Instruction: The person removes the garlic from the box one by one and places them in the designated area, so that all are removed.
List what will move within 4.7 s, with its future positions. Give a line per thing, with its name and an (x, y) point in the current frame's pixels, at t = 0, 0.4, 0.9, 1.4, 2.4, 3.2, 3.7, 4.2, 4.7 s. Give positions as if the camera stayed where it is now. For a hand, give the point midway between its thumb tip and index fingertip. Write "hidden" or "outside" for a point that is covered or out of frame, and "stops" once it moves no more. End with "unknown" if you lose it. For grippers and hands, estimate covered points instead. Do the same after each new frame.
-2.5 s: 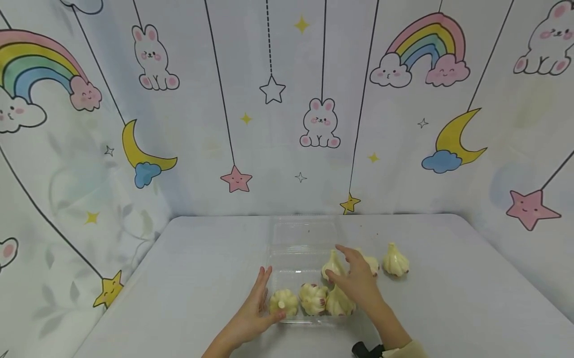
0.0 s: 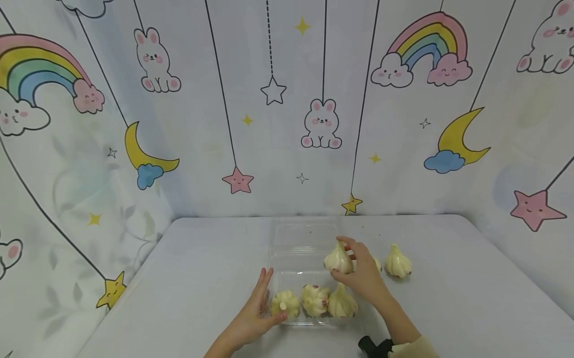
white garlic bulb: (338, 261) (348, 258) (363, 254) (381, 248) (415, 245) (428, 254) (428, 260) stops
right hand: (335, 257) (346, 254) (363, 250) (382, 243) (418, 241) (433, 252) (433, 257) stops

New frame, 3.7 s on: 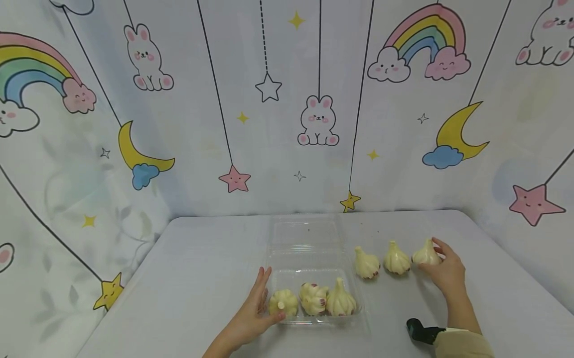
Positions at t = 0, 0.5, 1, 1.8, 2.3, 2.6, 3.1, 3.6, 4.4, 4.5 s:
right hand: (431, 253) (427, 257) (431, 254) (430, 246) (407, 241) (390, 241) (359, 249) (329, 260) (292, 284) (289, 287)

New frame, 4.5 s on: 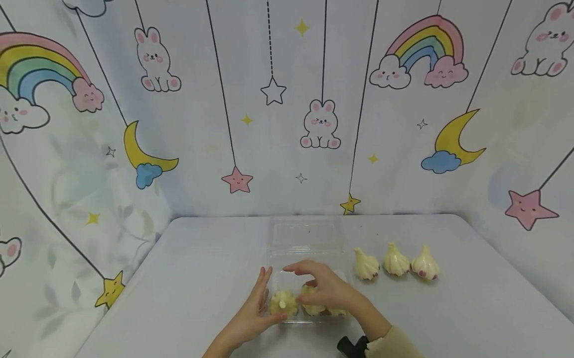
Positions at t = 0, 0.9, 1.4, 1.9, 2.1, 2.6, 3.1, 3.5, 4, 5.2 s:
white garlic bulb: (283, 303) (283, 303) (282, 302) (285, 297) (289, 289) (298, 275) (309, 271) (328, 267) (352, 267) (378, 273)
right hand: (291, 286) (280, 303) (280, 311) (282, 306) (285, 296) (296, 272) (308, 268) (326, 265) (351, 264) (377, 270)

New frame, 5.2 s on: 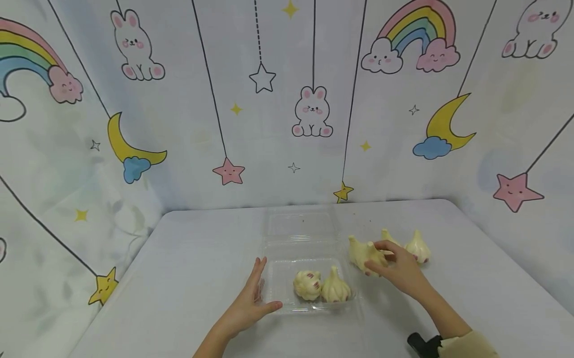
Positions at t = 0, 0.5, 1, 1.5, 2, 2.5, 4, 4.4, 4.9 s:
white garlic bulb: (371, 259) (371, 268) (371, 274) stops
right hand: (371, 256) (370, 264) (369, 268) (368, 269) (369, 266) (364, 253) (305, 270) (299, 277) (293, 283)

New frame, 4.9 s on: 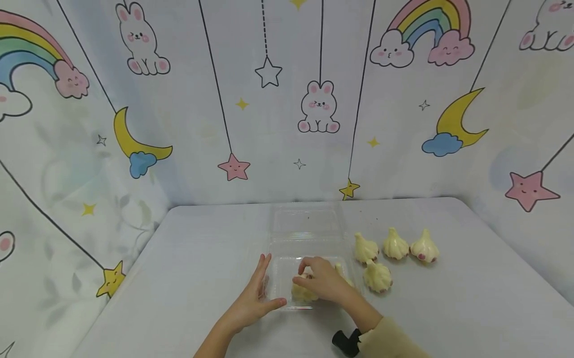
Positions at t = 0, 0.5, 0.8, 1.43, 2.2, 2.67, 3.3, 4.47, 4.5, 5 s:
white garlic bulb with purple spots: (304, 287) (300, 288) (299, 286) (302, 272) (319, 263) (344, 255) (382, 252) (417, 255) (417, 255) (410, 259)
right hand: (298, 281) (293, 284) (291, 278) (294, 269) (313, 258) (339, 250) (378, 246) (415, 246) (415, 246) (407, 253)

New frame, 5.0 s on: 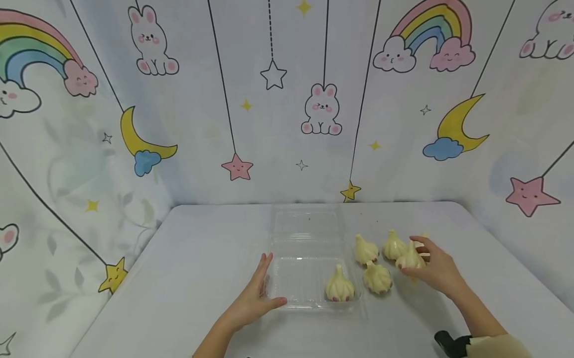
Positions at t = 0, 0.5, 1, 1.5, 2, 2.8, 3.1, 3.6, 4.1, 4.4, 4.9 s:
white garlic bulb with purple spots: (411, 261) (405, 266) (404, 269) stops
right hand: (407, 255) (403, 262) (401, 264) (402, 264) (406, 257) (394, 249) (386, 248) (370, 254) (351, 261) (341, 269) (333, 279)

